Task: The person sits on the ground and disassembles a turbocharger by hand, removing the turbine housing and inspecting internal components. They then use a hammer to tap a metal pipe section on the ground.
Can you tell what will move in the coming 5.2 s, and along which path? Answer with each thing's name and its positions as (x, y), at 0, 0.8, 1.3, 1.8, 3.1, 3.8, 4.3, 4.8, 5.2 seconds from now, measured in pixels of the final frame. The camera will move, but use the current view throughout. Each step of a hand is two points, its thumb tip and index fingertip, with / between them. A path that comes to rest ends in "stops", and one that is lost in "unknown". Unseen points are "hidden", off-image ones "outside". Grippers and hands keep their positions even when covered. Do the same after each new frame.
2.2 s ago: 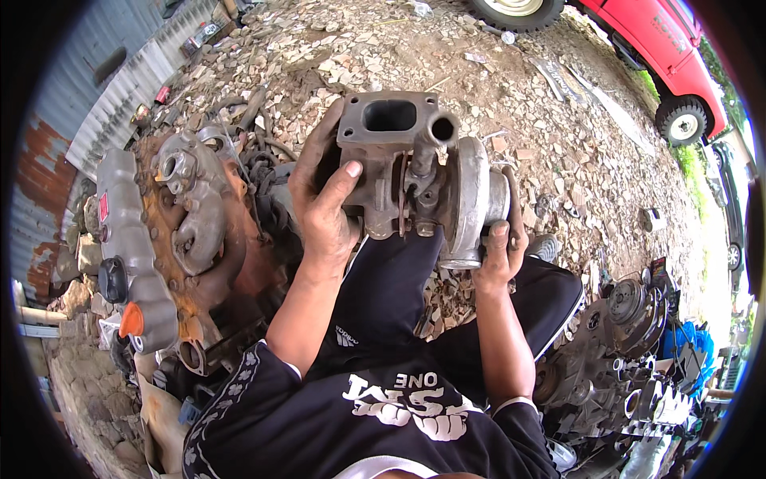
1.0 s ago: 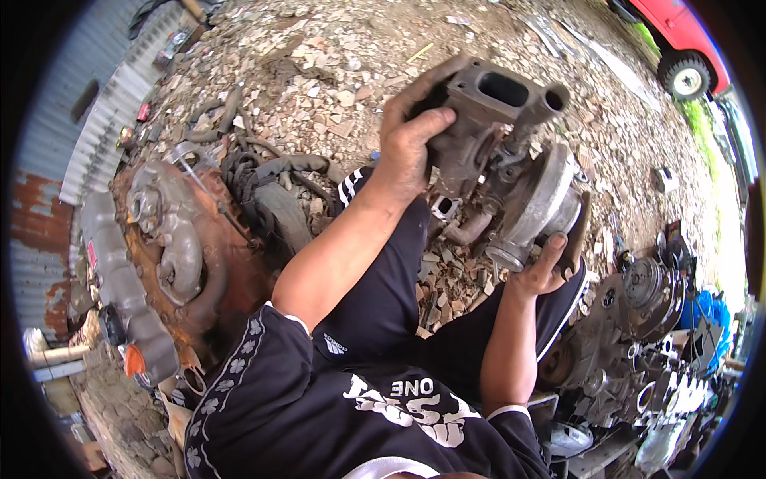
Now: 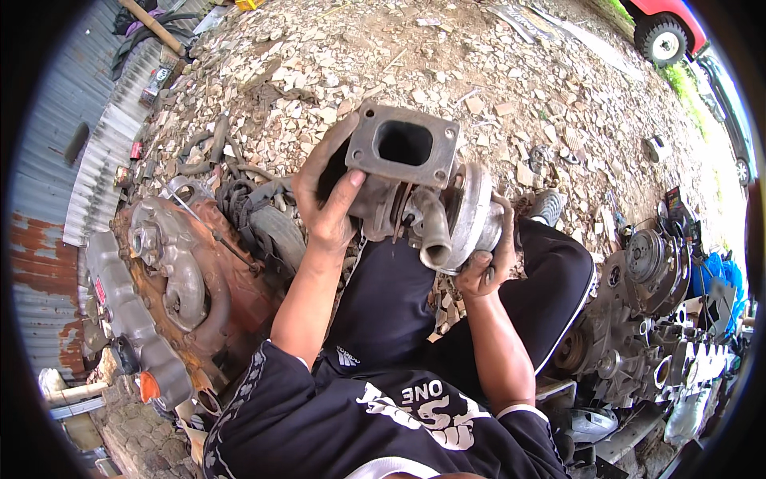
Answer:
rusty turbocharger body with flange and pipe: (395, 180) (361, 200) (380, 201) (377, 206) (369, 211) (359, 210) (361, 214) (364, 212) (363, 206)
silver compressor housing: (474, 218) (448, 217) (465, 217) (457, 213) (442, 203) (445, 220) (442, 211) (447, 214) (439, 196)
small open-end wrench: (488, 273) hidden hidden (549, 251) (459, 286) (438, 128) (452, 296) (439, 239) (430, 200)
left hand: (359, 175)/(348, 118) (341, 173)/(325, 130) (364, 166)/(348, 128) (356, 169)/(339, 134) (349, 182)/(333, 145) (333, 182)/(319, 145) stops
right hand: (483, 254)/(508, 198) (476, 242)/(478, 191) (501, 213)/(493, 180) (616, 273)/(562, 248) (434, 239)/(445, 243) (446, 100)/(442, 112) (420, 280)/(434, 264) (404, 264)/(416, 274) (416, 247)/(428, 249)

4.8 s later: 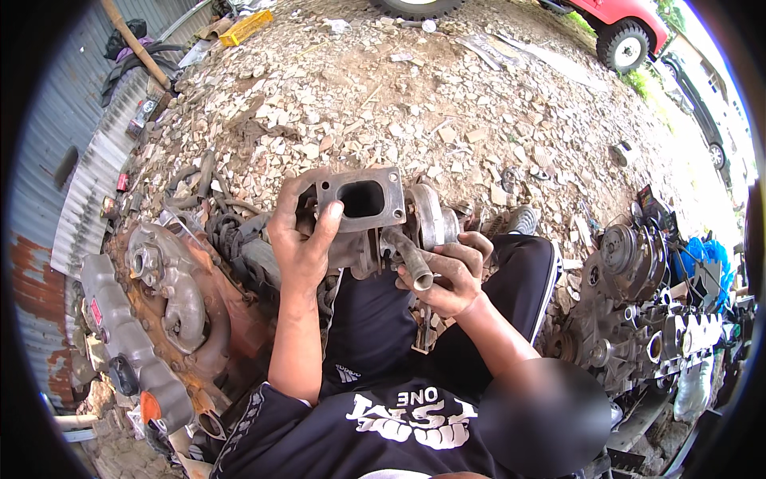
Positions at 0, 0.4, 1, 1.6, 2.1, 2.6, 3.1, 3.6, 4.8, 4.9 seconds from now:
rusty turbocharger body with flange and pipe: (361, 226) (360, 222) (365, 229) (365, 232) (367, 231) (370, 229) (369, 229) (371, 231) (385, 228) (380, 229)
silver compressor housing: (432, 223) (425, 209) (438, 230) (431, 241) (433, 246) (435, 246) (434, 246) (435, 244) (455, 236) (448, 232)
small open-end wrench: (428, 245) (416, 213) (433, 163) (431, 195) (428, 197) (435, 195) (428, 195) (433, 191) (457, 190) (451, 188)
left hand: (338, 202)/(322, 170) (337, 201)/(321, 169) (342, 209)/(326, 177) (340, 210)/(322, 175) (340, 212)/(324, 174) (344, 211)/(327, 174) (343, 210)/(326, 173) (347, 208)/(330, 172) (369, 206)/(354, 174) (366, 205)/(352, 175)
right hand: (397, 274)/(409, 280) (407, 256)/(418, 254) (442, 127)/(428, 141) (420, 225)/(425, 201) (419, 211)/(423, 196) (428, 221)/(434, 202) (422, 210)/(424, 192) (425, 216)/(424, 194) (434, 216)/(436, 202) (436, 211)/(441, 202)

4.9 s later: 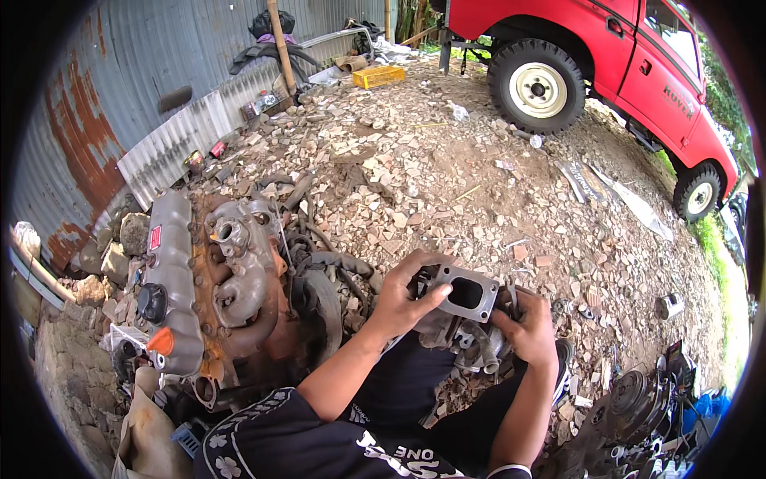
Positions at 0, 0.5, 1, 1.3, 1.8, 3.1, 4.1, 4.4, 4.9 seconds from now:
small open-end wrench: (515, 302) (514, 304) (508, 298) (510, 296) (507, 299) (493, 302) stops
left hand: (451, 290)/(449, 262) (444, 287)/(443, 263) (436, 283)/(436, 258) stops
right hand: (497, 315)/(503, 310) (489, 315)/(499, 306) (485, 312)/(491, 301) (485, 310)/(492, 299) (484, 316)/(495, 307) stops

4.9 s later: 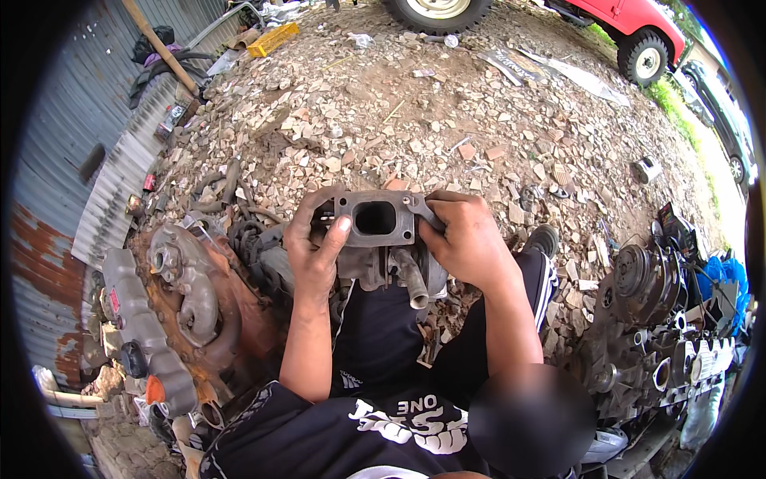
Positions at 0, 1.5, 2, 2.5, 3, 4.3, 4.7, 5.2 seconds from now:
right hand: (419, 227)/(433, 221) (420, 229)/(425, 216) (420, 230)/(428, 218) (419, 235)/(424, 218) (417, 233)/(430, 225) (411, 239)/(418, 216) stops

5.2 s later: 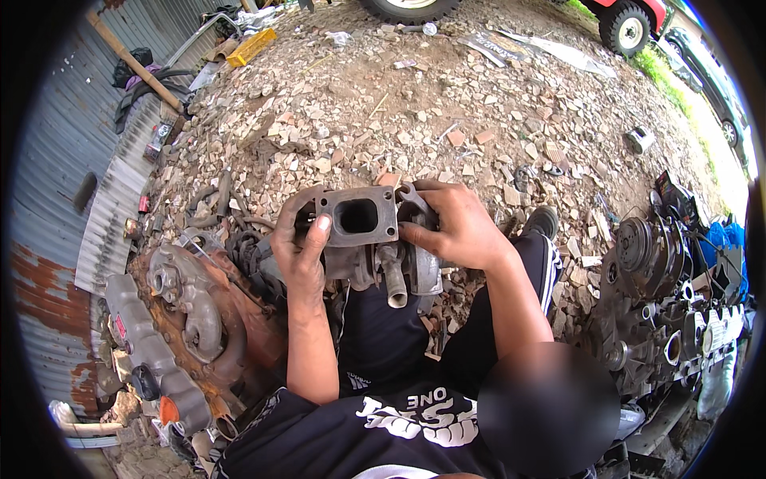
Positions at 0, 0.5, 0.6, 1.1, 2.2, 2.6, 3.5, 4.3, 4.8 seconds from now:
rusty turbocharger body with flange and pipe: (357, 242) (359, 243) (357, 241) (337, 239) (367, 213) (387, 197) (447, 252) (451, 289) (451, 289)
silver compressor housing: (421, 249) (424, 250) (423, 250) (405, 249) (421, 237) (425, 228) (478, 284) (469, 312) (499, 283)
small open-end wrench: (420, 204) (421, 203) (418, 200) (473, 155) hidden hidden hidden hidden hidden
left hand: (325, 221)/(316, 189) (325, 221)/(317, 189) (324, 219)/(315, 187) (297, 223)/(287, 195) (322, 207)/(305, 161) (346, 195)/(333, 158) (432, 245)/(443, 225) (426, 257)/(420, 254) (433, 258)/(432, 253)
right hand: (407, 226)/(412, 210) (410, 230)/(418, 215) (405, 225)/(413, 212) (458, 149)/(447, 166) (429, 259)/(432, 195) (425, 249)/(443, 188) (486, 272)/(480, 277) (473, 298)/(482, 312) (507, 283)/(510, 292)

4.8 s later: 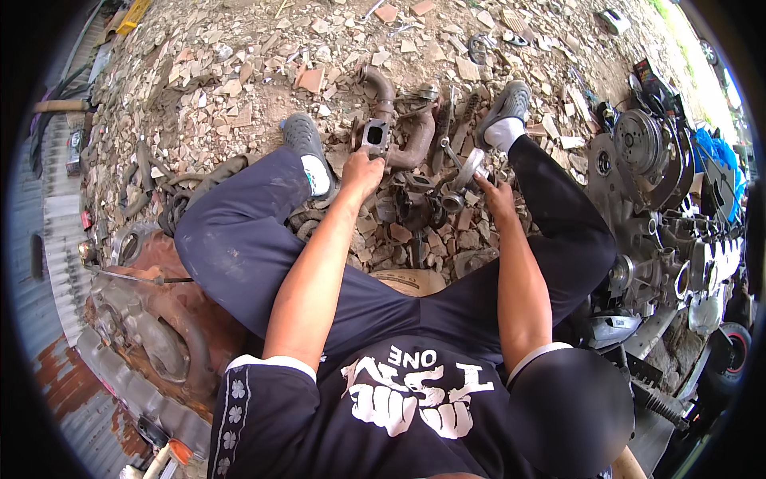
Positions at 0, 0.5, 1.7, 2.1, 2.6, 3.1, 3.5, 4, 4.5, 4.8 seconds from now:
rusty turbocharger body with flange and pipe: (413, 204) (413, 204) (413, 204) (413, 204) (413, 204) (439, 208) (426, 210) (408, 212) (390, 229) (393, 228)
silver compressor housing: (467, 174) (439, 141) (357, 67) (348, 84) (420, 83) (534, 78) (517, 79) (499, 85) (488, 91) (484, 94)
small open-end wrench: hidden hidden (438, 51) (436, 64) (487, 78) (530, 94) (519, 106) hidden hidden hidden
left hand: (380, 161)/(377, 153) (393, 107)/(427, 116) (343, 51)/(335, 26) (327, 62)/(330, 56) (375, 46)/(392, 48) (460, 192)/(448, 164) (438, 186)/(433, 175) (403, 227)/(397, 215) (381, 273)/(387, 257) (373, 254)/(371, 230)
right hand: (476, 174)/(481, 182) (461, 151)/(447, 148) (435, 52)/(418, 52) (429, 68)/(421, 68) (447, 73)/(436, 77) (544, 76)/(535, 73) (535, 72)/(522, 70) (515, 73)/(509, 76) (507, 76)/(505, 76) (488, 83)/(487, 85)

